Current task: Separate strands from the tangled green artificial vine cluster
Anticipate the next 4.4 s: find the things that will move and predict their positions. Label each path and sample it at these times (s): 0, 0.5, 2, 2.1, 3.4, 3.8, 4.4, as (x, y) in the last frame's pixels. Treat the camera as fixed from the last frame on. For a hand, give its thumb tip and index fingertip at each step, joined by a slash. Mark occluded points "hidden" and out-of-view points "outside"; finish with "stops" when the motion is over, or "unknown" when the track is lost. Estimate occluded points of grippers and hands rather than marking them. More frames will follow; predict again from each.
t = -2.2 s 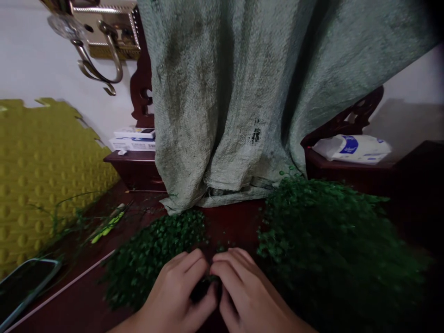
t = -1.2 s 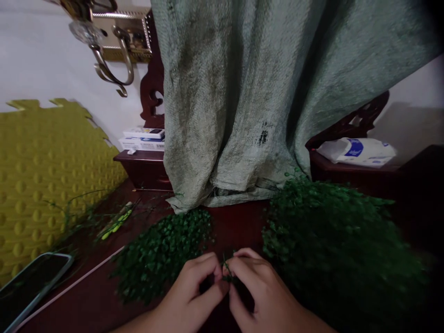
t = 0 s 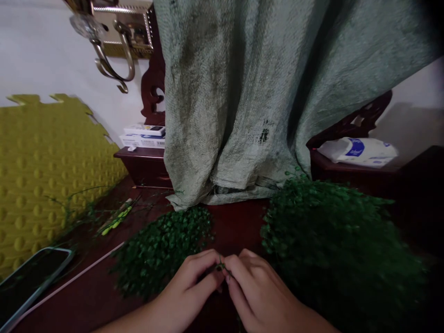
small green artificial vine strand: (222, 268) (231, 286) (235, 262) (234, 262) (227, 258) (224, 263) (219, 264)
left hand: (226, 271)/(225, 287) (228, 275)/(228, 294) (202, 248)/(209, 249) (202, 248)/(209, 248) (220, 266)/(226, 268) (216, 263)/(220, 271) (214, 264)/(218, 274)
right hand: (235, 278)/(222, 280) (236, 285)/(223, 290) (234, 261)/(227, 261) (234, 261)/(227, 261) (219, 302)/(209, 302) (219, 307)/(203, 301) (225, 273)/(216, 275)

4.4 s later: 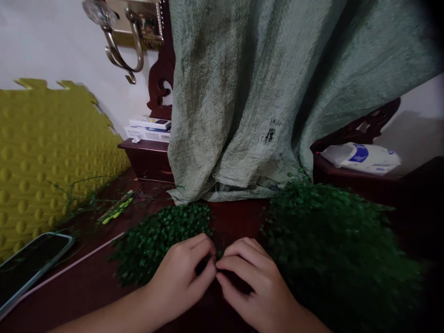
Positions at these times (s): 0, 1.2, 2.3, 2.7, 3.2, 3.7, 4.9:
left hand: (213, 258)/(216, 268) (213, 262)/(216, 273) (217, 255)/(219, 269) (208, 240)/(214, 245) (204, 232)/(209, 236) (200, 232)/(209, 238) (212, 251)/(215, 256)
right hand: (225, 267)/(215, 269) (229, 267)/(224, 279) (231, 271)/(222, 278) (231, 266)/(219, 270) (230, 264)/(215, 256) (226, 267)/(214, 262) (237, 263)/(217, 250)

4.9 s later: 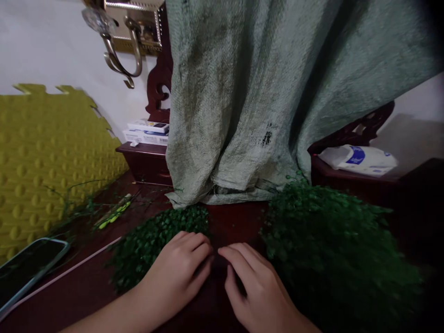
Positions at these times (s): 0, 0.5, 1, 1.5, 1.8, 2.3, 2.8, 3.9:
small green artificial vine strand: hidden hidden (227, 277) (222, 265) (222, 258) (228, 267) (228, 281) (224, 274)
left hand: (209, 255)/(213, 261) (216, 264)/(219, 267) (225, 270)/(224, 278) (221, 259)/(220, 273) (219, 253)/(218, 267) (224, 269)/(219, 287) (224, 287)/(227, 303) (218, 278)/(216, 289)
right hand: (234, 267)/(215, 254) (237, 281)/(215, 243) (224, 316)/(214, 241) (231, 279)/(218, 239) (237, 262)/(223, 238) (240, 263)/(223, 251) (238, 270)/(221, 263) (234, 276)/(221, 274)

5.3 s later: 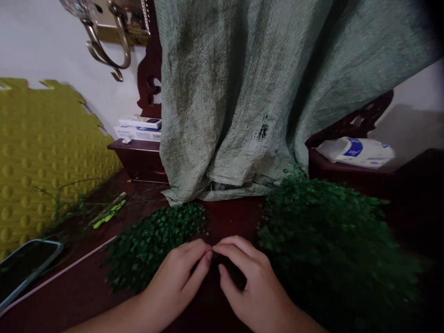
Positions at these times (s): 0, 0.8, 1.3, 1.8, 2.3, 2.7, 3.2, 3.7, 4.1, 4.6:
small green artificial vine strand: (216, 262) (218, 260) hidden hidden hidden hidden (231, 266) (221, 263) (217, 259) (218, 262)
left hand: (212, 254)/(215, 269) (210, 253)/(218, 258) (208, 248)/(217, 250) (206, 249)/(214, 249) (189, 224)/(193, 224) (192, 227)/(196, 224) (204, 244)/(211, 243) (220, 271)/(225, 267) (215, 257)/(219, 267) (215, 258)/(217, 271)
right hand: (226, 264)/(209, 256) (224, 266)/(217, 257) (234, 253)/(216, 245) (231, 253)/(222, 237) (233, 266)/(216, 251) (244, 262)/(222, 255) (239, 252)/(222, 255) (233, 255)/(219, 262) (230, 263)/(214, 261) (225, 266)/(216, 267)

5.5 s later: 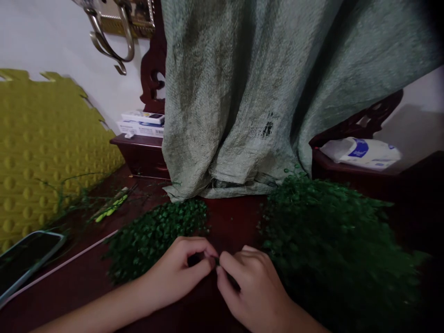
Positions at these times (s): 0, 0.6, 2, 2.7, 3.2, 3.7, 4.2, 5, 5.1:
left hand: (215, 257)/(217, 271) (214, 253)/(216, 269) (218, 258)/(218, 268) (214, 254)/(207, 276) (214, 252)/(208, 275) (213, 253)/(208, 275) (213, 250)/(210, 272) (192, 219)/(193, 221) (188, 215)/(188, 218)
right hand: (226, 265)/(223, 280) (221, 264)/(220, 273) (225, 258)/(207, 242) (226, 260)/(217, 266) (229, 261)/(217, 267) (228, 253)/(218, 265) (225, 254)/(221, 268) (219, 261)/(213, 261) (219, 261)/(213, 259)

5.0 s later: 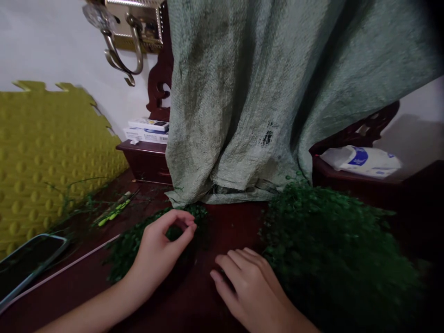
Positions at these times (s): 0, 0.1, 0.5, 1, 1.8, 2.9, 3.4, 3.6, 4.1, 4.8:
small green artificial vine strand: hidden hidden hidden hidden hidden hidden (221, 266) (221, 266) (223, 271) (226, 280)
left hand: (193, 225)/(194, 227) (190, 221)/(189, 224) (187, 219)/(187, 221) (189, 221)/(191, 221) (188, 222)/(192, 222) (198, 230)/(199, 237) (199, 234)/(203, 243) (200, 238)/(206, 247) (219, 288)/(226, 284) (219, 255)/(216, 273)
right hand: (220, 268)/(214, 268) (220, 269)/(213, 266) (219, 272)/(210, 257) (220, 273)/(211, 256) (229, 257)/(223, 239) (248, 272)/(221, 247) (233, 265)/(211, 256) (230, 265)/(210, 256) (219, 307)/(201, 307) (237, 269)/(221, 239)

